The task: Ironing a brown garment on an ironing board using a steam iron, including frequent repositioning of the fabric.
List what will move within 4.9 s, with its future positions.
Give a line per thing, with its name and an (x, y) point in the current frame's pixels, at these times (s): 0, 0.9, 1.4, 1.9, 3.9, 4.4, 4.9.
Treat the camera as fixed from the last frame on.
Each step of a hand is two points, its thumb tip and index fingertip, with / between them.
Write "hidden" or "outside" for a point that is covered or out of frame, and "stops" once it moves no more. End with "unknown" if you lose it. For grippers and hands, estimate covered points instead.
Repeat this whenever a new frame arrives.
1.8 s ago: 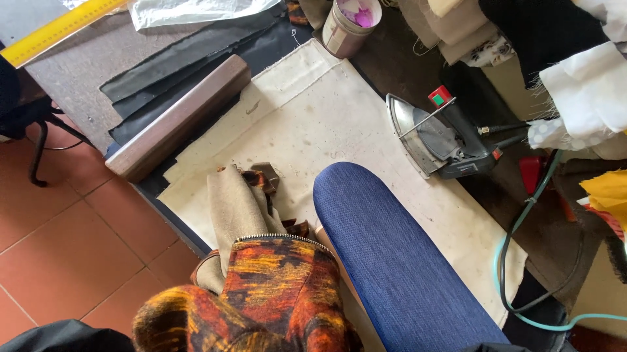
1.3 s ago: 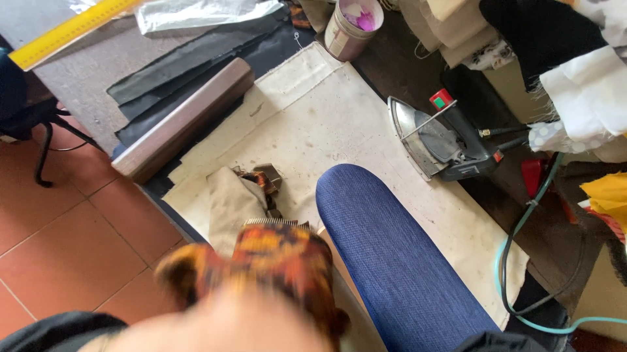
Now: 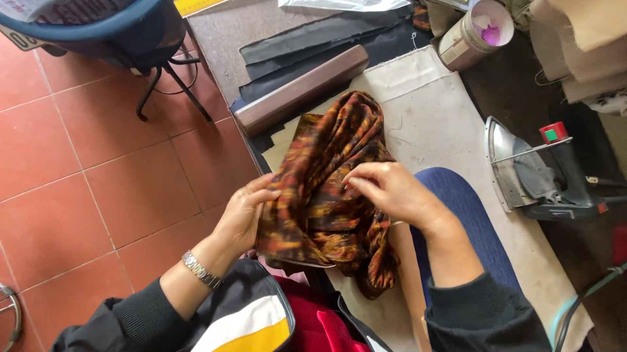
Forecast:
brown and orange patterned garment: (328, 191) (362, 219) (345, 190) (420, 113) (368, 218) (333, 183) (523, 270)
blue sleeve ironing board: (465, 230) (465, 230) (465, 230) (465, 230) hidden hidden (498, 208)
left hand: (282, 195)/(279, 178) (384, 179)/(399, 166) (261, 135)/(292, 142) outside (378, 173)/(344, 120) (310, 118)/(315, 111) (572, 178)/(474, 195)
right hand: (350, 182)/(344, 188) (356, 186)/(358, 154) (465, 211)/(462, 196) outside unknown

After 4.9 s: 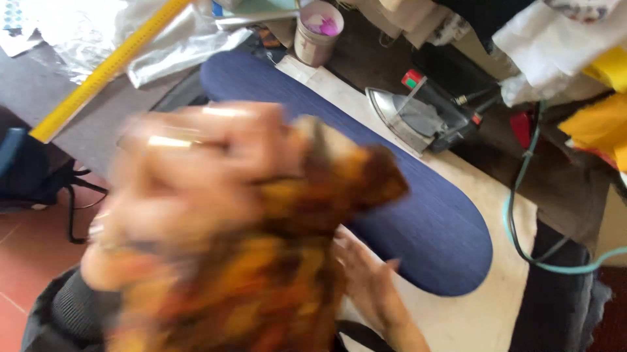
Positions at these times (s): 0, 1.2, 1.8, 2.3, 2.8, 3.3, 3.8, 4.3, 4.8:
brown and orange patterned garment: (255, 269) (417, 281) (359, 229) (299, 225) (280, 233) (300, 222) (307, 251) (310, 249) (289, 237)
left hand: (212, 205)/(224, 223) (374, 320)/(458, 199) (290, 189)/(290, 203) (285, 180)/(301, 193) (277, 205)/(277, 206) (310, 249)/(282, 209) (390, 345)/(390, 326) outside/(375, 323) (166, 103)/(168, 119)
right hand: (404, 258)/(351, 233) (528, 237)/(503, 213) (463, 194)/(454, 178) (293, 259)/(314, 231) (345, 205)/(326, 210) (323, 221)/(307, 204) (311, 256)/(302, 245) (352, 236)/(351, 222) (433, 298)/(415, 301)

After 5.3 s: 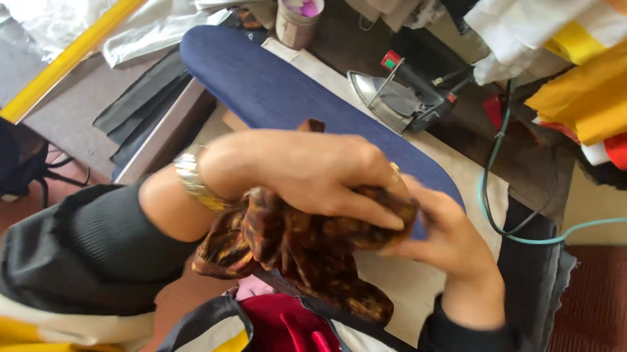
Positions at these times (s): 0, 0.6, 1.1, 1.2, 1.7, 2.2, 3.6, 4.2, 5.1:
brown and orange patterned garment: (309, 240) (320, 235) (285, 209) (278, 186) (299, 237) (339, 206) (357, 173) (344, 187) (319, 195)
steam iron with red knob: (400, 98) (400, 98) (400, 98) (400, 98) (400, 98) (400, 98) (398, 92) (460, 91) (400, 162)
left hand: (395, 229)/(385, 233) (346, 212)/(370, 230) (301, 136)/(328, 144) (277, 108)/(311, 114) (195, 187)/(211, 170) (337, 123)/(318, 113) (326, 117)/(331, 115) (324, 117)/(329, 114) (287, 97)/(296, 87)
right hand: (381, 248)/(386, 186) (381, 246)/(358, 211) (338, 206)/(332, 190) (338, 196)/(338, 181) (415, 286)/(418, 286) (442, 216)/(442, 228) (416, 82)/(425, 76) (463, 44)/(475, 70) (392, 144)/(412, 160)

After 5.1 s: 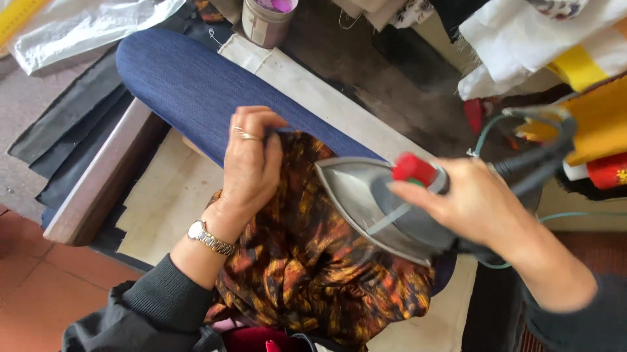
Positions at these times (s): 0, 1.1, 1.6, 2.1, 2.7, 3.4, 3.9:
brown and orange patterned garment: (313, 259) (325, 247) (324, 237) (330, 262) (392, 351) (396, 331) (337, 314)
steam iron with red knob: (402, 210) (436, 161) (389, 136) stops
left hand: (270, 137)/(280, 127) (266, 151)/(276, 159) (271, 152)/(277, 155) (314, 168)/(314, 156) (336, 335)/(350, 311) (341, 317)/(357, 298) (305, 312)/(313, 291)
right hand: (395, 193)/(415, 207) (430, 117)/(467, 146) (368, 108)/(391, 129) (386, 191)/(380, 154) (551, 351)/(539, 345) (527, 316)/(515, 317) (461, 351)/(448, 337)

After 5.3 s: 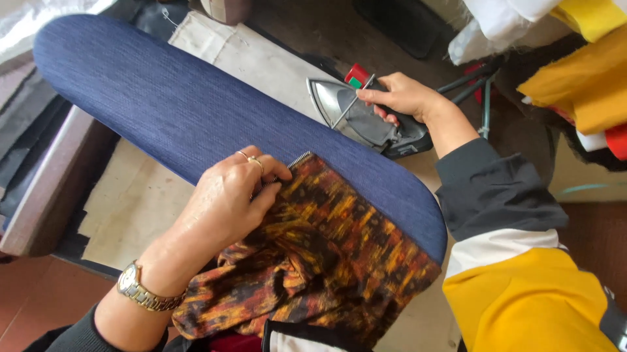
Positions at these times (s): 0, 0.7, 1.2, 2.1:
brown and orange patterned garment: (313, 254) (295, 266) (278, 284) (280, 275)
steam iron with red knob: (367, 115) (463, 267) (394, 234) (459, 276)
left hand: (278, 189)/(279, 182) (271, 185)/(267, 181) (249, 200)/(255, 182) (232, 211)/(227, 224)
right hand: (357, 94)/(369, 104) (489, 272)/(488, 254) (394, 232)/(435, 253) (461, 256)/(472, 264)

